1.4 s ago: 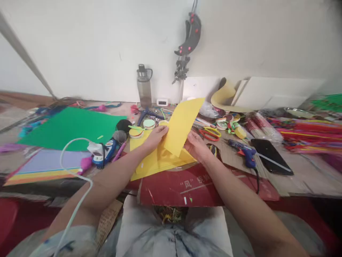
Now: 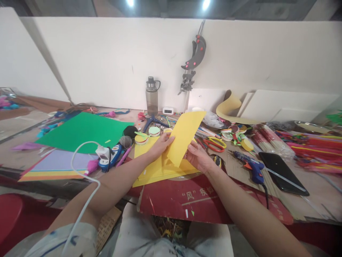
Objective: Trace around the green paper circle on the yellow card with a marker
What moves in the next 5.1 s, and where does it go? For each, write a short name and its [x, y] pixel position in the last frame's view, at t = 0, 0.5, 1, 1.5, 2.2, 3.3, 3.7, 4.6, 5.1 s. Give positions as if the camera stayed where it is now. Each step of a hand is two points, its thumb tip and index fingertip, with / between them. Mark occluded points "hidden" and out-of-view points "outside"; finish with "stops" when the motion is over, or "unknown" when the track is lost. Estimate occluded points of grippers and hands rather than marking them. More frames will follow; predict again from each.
yellow card sheet: [184, 137] [185, 136] [184, 135] [180, 132] [180, 135] [174, 130] [177, 131] [177, 160] [173, 158]
left hand: [176, 137]/[176, 136] [177, 137]/[177, 135] [175, 135]/[173, 131] [172, 133]/[166, 125] [171, 129]/[173, 129] [166, 126]/[166, 123] [166, 125]/[167, 123] [172, 154]/[171, 146] [171, 150]/[171, 142]
right hand: [187, 146]/[181, 140] [188, 145]/[184, 141] [188, 143]/[187, 139] [192, 136]/[187, 136] [184, 144]/[186, 140] [191, 137]/[191, 141] [209, 127]/[198, 133] [195, 147]/[197, 142] [194, 153]/[197, 148]

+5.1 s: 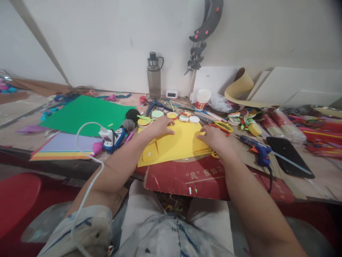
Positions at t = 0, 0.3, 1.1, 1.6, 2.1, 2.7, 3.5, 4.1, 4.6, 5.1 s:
left hand: [174, 134]/[174, 126] [173, 134]/[173, 127] [173, 134]/[174, 127] [171, 123]/[171, 123] [149, 94]/[150, 96] [151, 116]/[150, 113] [147, 123]/[149, 117] stops
right hand: [198, 136]/[201, 132] [197, 136]/[200, 133] [195, 136]/[199, 126] [196, 132]/[198, 130] [187, 135]/[187, 135] [186, 141]/[186, 140] stops

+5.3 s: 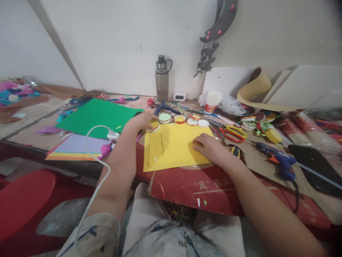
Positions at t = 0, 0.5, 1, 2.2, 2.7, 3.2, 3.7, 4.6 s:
pale green paper circle: hidden hidden [154, 127] [161, 125] [177, 127] [177, 121] [184, 121] [186, 124]
round paper tray with green inside: [153, 129] [153, 129] [153, 129] [161, 127] [177, 128] [178, 119] [183, 122] [185, 124]
round yellow paper lid: [154, 124] [155, 119] [152, 112] [149, 112] [153, 128] stops
left hand: [152, 129]/[159, 120] [157, 124]/[159, 115] [155, 117]/[156, 109] [155, 114]/[153, 107] [171, 107]/[171, 114] [174, 102]/[188, 114] [190, 126]/[191, 114] [191, 130]/[193, 117]
right hand: [194, 146]/[193, 145] [193, 144]/[190, 141] [193, 145]/[190, 143] [170, 130]/[165, 133] [185, 133]/[181, 137] [188, 125]/[189, 122] [195, 120]/[183, 125] [190, 123]/[185, 123]

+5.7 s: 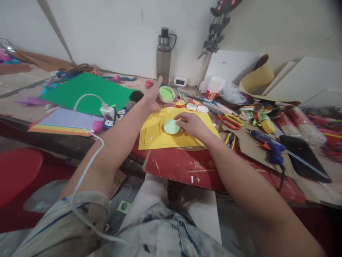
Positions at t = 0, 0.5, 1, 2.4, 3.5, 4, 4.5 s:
pale green paper circle: [172, 127] [171, 130] [171, 131] [170, 132] [171, 133] [171, 135] [170, 136]
round paper tray with green inside: [166, 94] [166, 98] [157, 95] [153, 105] [152, 102] stops
left hand: [162, 73]/[175, 88] [167, 81]/[171, 92] [161, 81]/[159, 90] [156, 96]/[154, 96] [170, 132]/[175, 127] [170, 134]/[176, 129] [169, 136]/[172, 127]
right hand: [177, 122]/[174, 122] [173, 130]/[172, 123] [172, 135]/[170, 126] [171, 138]/[171, 127] [206, 95]/[204, 99] [181, 112]/[184, 117] [183, 118]/[183, 119]

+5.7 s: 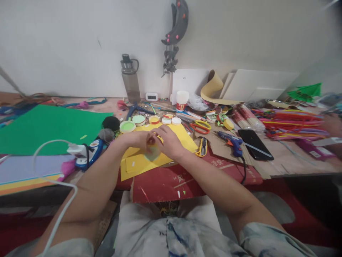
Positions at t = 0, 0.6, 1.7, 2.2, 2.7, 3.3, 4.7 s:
red and white marker: hidden hidden [169, 125] [167, 133] [168, 134] stops
right hand: [155, 136]/[149, 134] [187, 124]/[188, 123] [157, 130]/[160, 129] [159, 136]/[163, 137] [159, 139]/[162, 140] [159, 140]/[163, 142] [159, 142]/[162, 144]

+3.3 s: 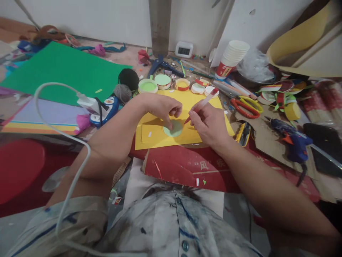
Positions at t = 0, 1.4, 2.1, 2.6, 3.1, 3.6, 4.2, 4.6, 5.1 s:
red and white marker: [201, 105] [199, 108] [196, 110] [196, 110] [196, 110] [197, 108] [205, 120] [196, 122] [193, 133]
right hand: [186, 111]/[189, 115] [184, 113]/[187, 117] [184, 115]/[186, 120] [185, 115]/[186, 120] [185, 115]/[186, 120] [184, 114]/[186, 118] [189, 115]/[185, 115] [190, 124]/[178, 118] [192, 134]/[180, 129]

